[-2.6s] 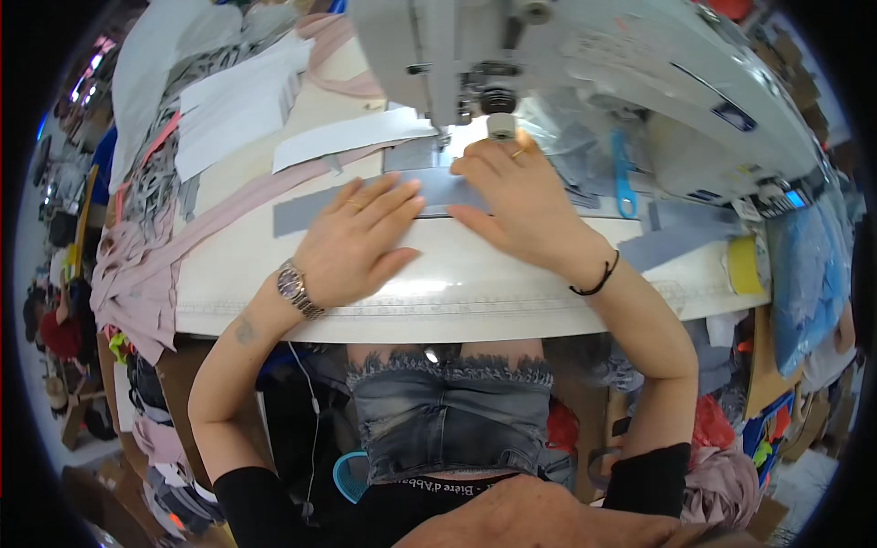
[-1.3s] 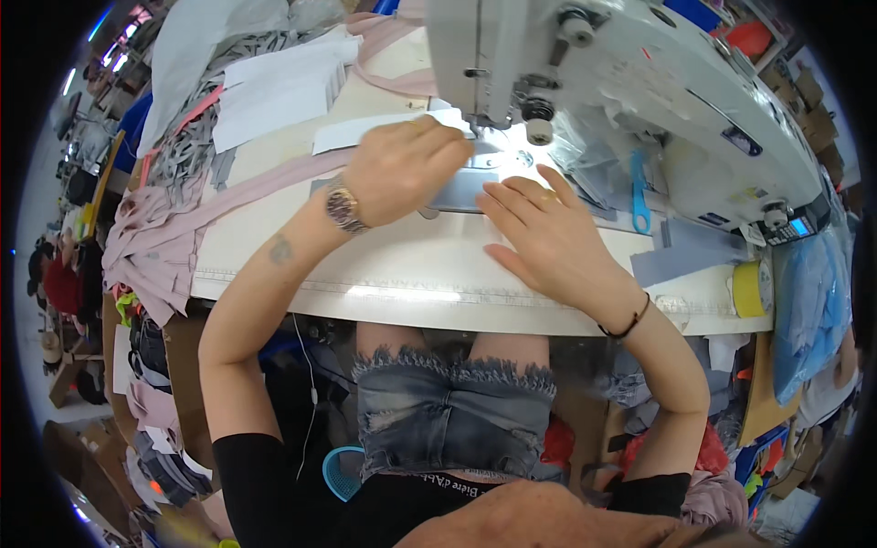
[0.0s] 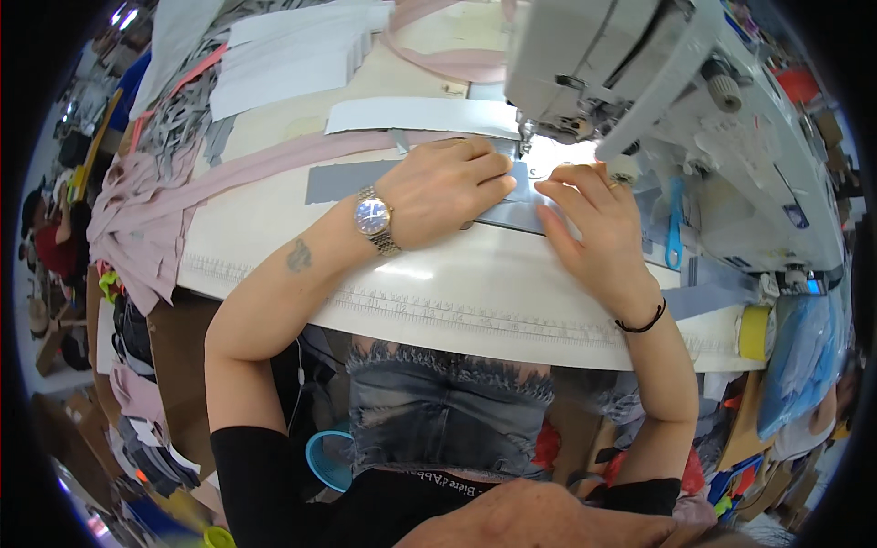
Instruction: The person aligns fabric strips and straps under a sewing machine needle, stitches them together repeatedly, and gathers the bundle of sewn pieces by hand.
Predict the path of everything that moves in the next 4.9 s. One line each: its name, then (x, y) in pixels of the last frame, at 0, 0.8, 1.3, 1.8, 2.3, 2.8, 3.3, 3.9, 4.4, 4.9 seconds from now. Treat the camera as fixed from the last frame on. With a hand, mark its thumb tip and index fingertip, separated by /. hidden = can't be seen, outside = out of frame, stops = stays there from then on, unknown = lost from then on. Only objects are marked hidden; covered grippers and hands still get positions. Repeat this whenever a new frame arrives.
grey fabric strip: (359, 181) (389, 190) (383, 196) (416, 184) (411, 190) (418, 187) (422, 187) (368, 173) (358, 169) (349, 169)
long pink zipper tape: hidden (172, 206) (179, 231) (171, 364) (171, 364) (171, 364) (238, 242) (243, 210) stops
left hand: (482, 195)/(509, 180) (227, 179)/(227, 162) (353, 233)/(345, 222) outside/(263, 545) outside (269, 539)/(274, 441) (409, 350)/(416, 295) (476, 191)/(488, 181) (473, 192)/(500, 178) (476, 199)/(503, 180)
right hand: (548, 216)/(543, 194) (562, 207)/(549, 189) (565, 209)/(555, 192) (558, 214)/(553, 196) (542, 213)/(534, 192) (542, 211)/(535, 193) (543, 213)/(537, 196) (538, 223)/(535, 207) (536, 228)/(533, 209) (549, 221)/(545, 203)

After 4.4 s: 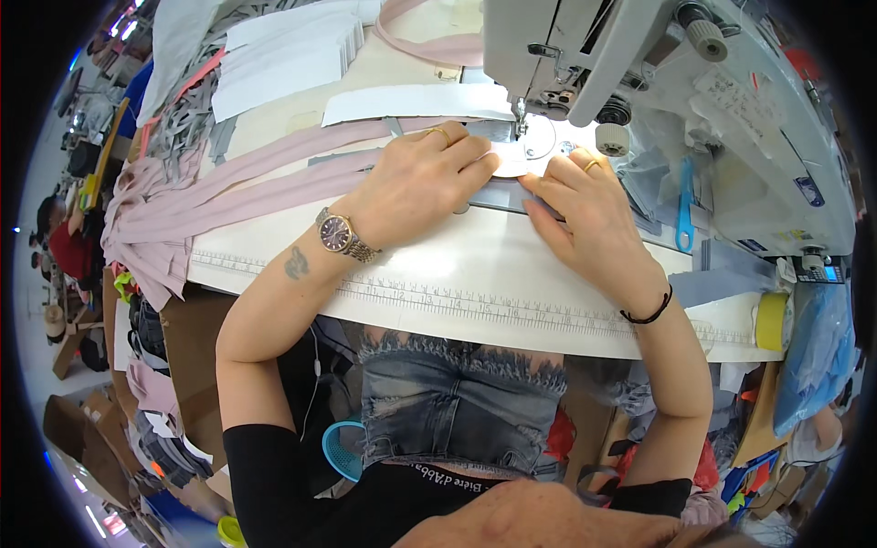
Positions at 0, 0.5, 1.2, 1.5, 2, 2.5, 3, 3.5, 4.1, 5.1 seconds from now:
grey fabric strip: (343, 156) (331, 157) (285, 167) stops
long pink zipper tape: (247, 203) (243, 203) (210, 211) (253, 205) (272, 201) (233, 205) (239, 201) (247, 200) (242, 196) (251, 172)
white fabric strip: hidden hidden hidden hidden (292, 82) (386, 168) (399, 162) (398, 161) (397, 149) (410, 104)
left hand: (467, 173)/(493, 156) (470, 180)/(496, 158) (340, 140)/(344, 127) (280, 105)/(282, 94) (333, 94)/(338, 86) (499, 180)/(505, 162) (493, 185)/(509, 171) (492, 188)/(507, 176) (468, 187)/(487, 172) (493, 146)/(516, 124)
right hand: (533, 206)/(529, 187) (547, 198)/(541, 179) (559, 195)/(541, 170) (558, 200)/(542, 172) (555, 207)/(540, 175) (545, 208)/(535, 179) (540, 207)/(530, 176) (542, 206)/(531, 178) (540, 206)/(529, 181) (543, 192)/(543, 145)

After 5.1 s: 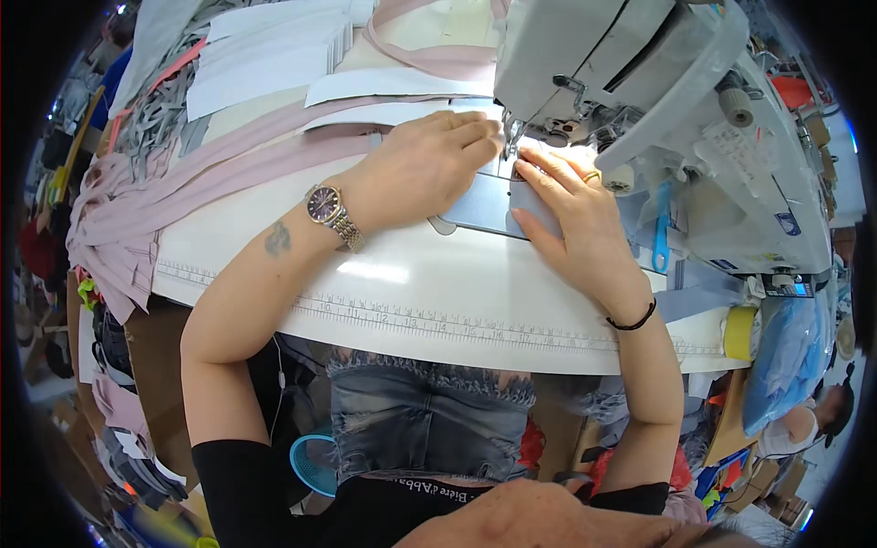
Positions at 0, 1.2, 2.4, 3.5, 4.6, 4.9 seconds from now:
grey fabric strip: (262, 180) (262, 180) (262, 180) (457, 183) hidden hidden
long pink zipper tape: (219, 178) (201, 251) (179, 196) (162, 199) (173, 234) (175, 237)
left hand: (472, 162)/(498, 141) (434, 278)/(413, 263) (307, 175)/(318, 135) (402, 222)/(406, 203) (452, 196)/(488, 174) (449, 186)/(485, 168)
right hand: (520, 211)/(523, 164) (385, 288)/(360, 215) (358, 300)/(313, 265) (468, 250)/(444, 218) (507, 220)/(499, 198) (504, 220)/(492, 192)

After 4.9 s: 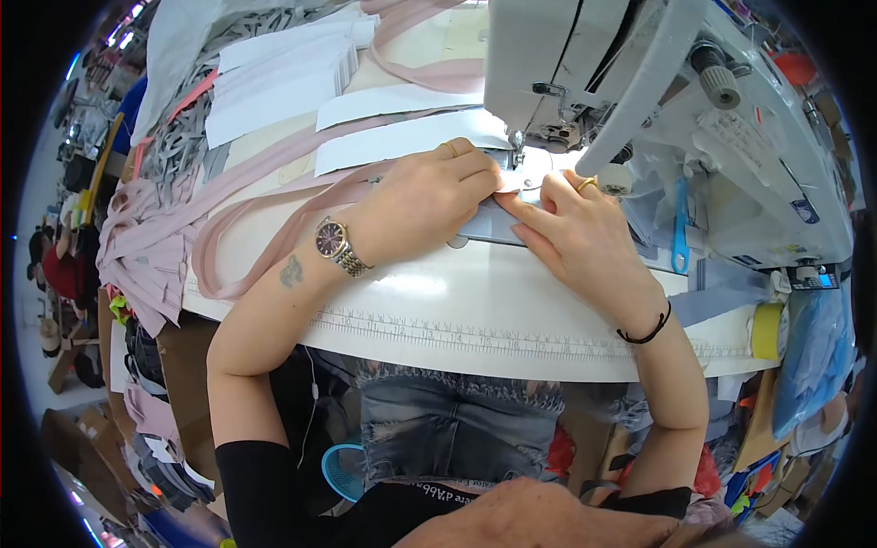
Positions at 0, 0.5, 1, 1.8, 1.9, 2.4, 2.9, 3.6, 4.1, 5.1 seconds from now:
long pink zipper tape: (206, 258) (205, 255) (205, 260) (222, 268) (228, 263) (203, 258) (202, 266) stops
narrow grey ribbon: hidden hidden hidden (181, 131) (199, 137) (436, 298) (493, 347) (515, 273) (526, 216) (488, 212)
left hand: (468, 199)/(502, 179) (473, 208)/(503, 184) (498, 225)/(497, 188) (184, 145)/(185, 143) (196, 137)/(194, 130) (417, 268)/(445, 247) (475, 354)/(515, 335) (487, 321)/(503, 313) (480, 214)/(497, 193) (454, 225)/(456, 206)
right hand: (525, 229)/(510, 202) (529, 228)/(515, 204) (548, 220)/(528, 194) (561, 229)/(543, 204) (563, 226)/(546, 204) (543, 208)/(526, 191) (533, 208)/(519, 194) (530, 207)/(520, 194) (539, 214)/(528, 199) (531, 225)/(523, 200)

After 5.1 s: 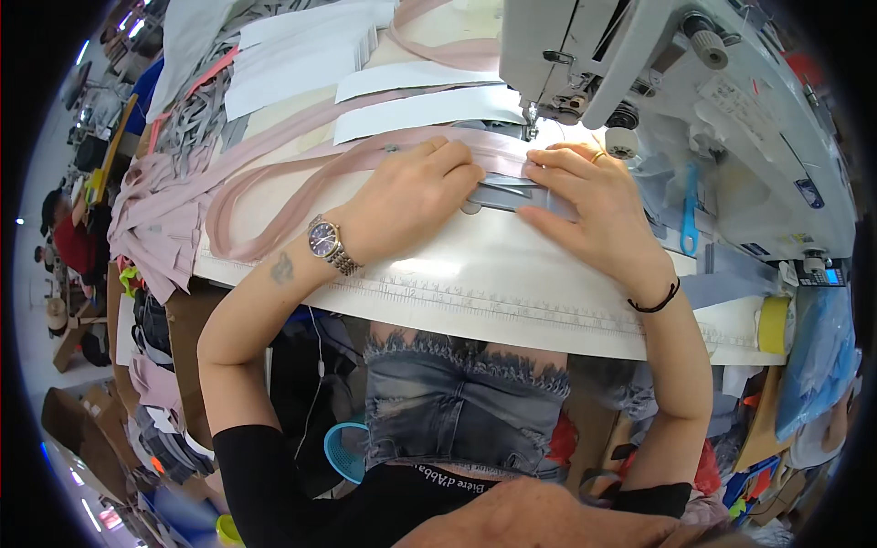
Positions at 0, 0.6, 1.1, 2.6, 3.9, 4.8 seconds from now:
white fabric strip: (428, 108) (428, 108) (428, 108) (428, 108) (499, 113) (493, 99)
narrow grey ribbon: (502, 185) (515, 177) (521, 178) (526, 158) hidden hidden
left hand: (467, 196)/(470, 178) (493, 177)/(486, 167) (508, 180)/(501, 169) (500, 168)/(505, 157) (476, 175)/(499, 148) (505, 173)/(517, 162)

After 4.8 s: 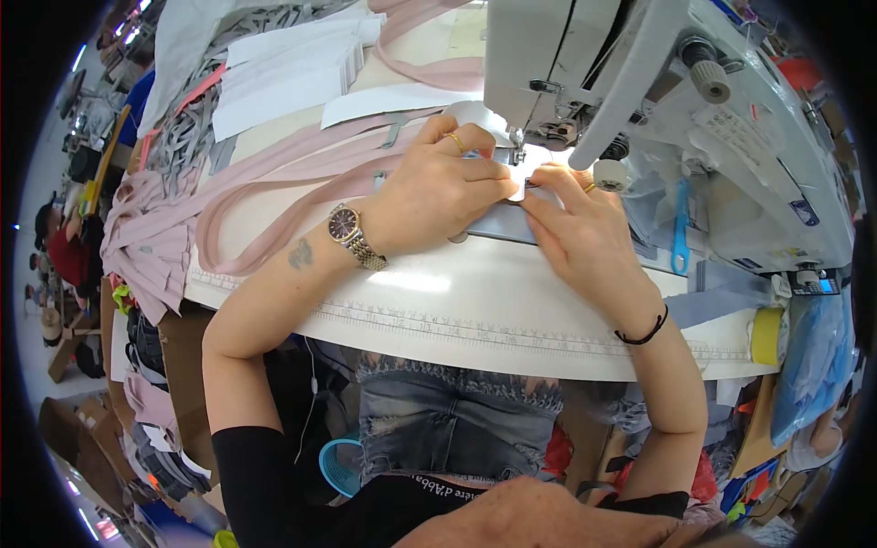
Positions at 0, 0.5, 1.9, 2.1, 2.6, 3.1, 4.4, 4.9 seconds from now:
grey fabric strip: hidden hidden hidden hidden hidden hidden (489, 241) (490, 217)
long pink zipper tape: (208, 240) (207, 232) (214, 233) (217, 238) (199, 241) (184, 240) (203, 248) (203, 241)
white fabric strip: (480, 119) (479, 122) (463, 99) (458, 88) (462, 137) (461, 334) (533, 231) (542, 205)
narrow grey ribbon: hidden hidden hidden hidden hidden (390, 369) (503, 327) (503, 327)
left hand: (493, 196)/(504, 185) (488, 194)/(499, 185) (482, 180)/(503, 163) (484, 163)/(501, 148) (460, 232)/(453, 219) (436, 255)/(449, 226) (483, 193)/(500, 178) (487, 165)/(507, 153)
right hand: (537, 219)/(531, 203) (541, 223)/(532, 196) (543, 200)/(535, 179) (543, 199)/(537, 176) (533, 204)/(519, 182) (490, 284)/(463, 290) (550, 202)/(539, 191) (559, 189)/(550, 164)

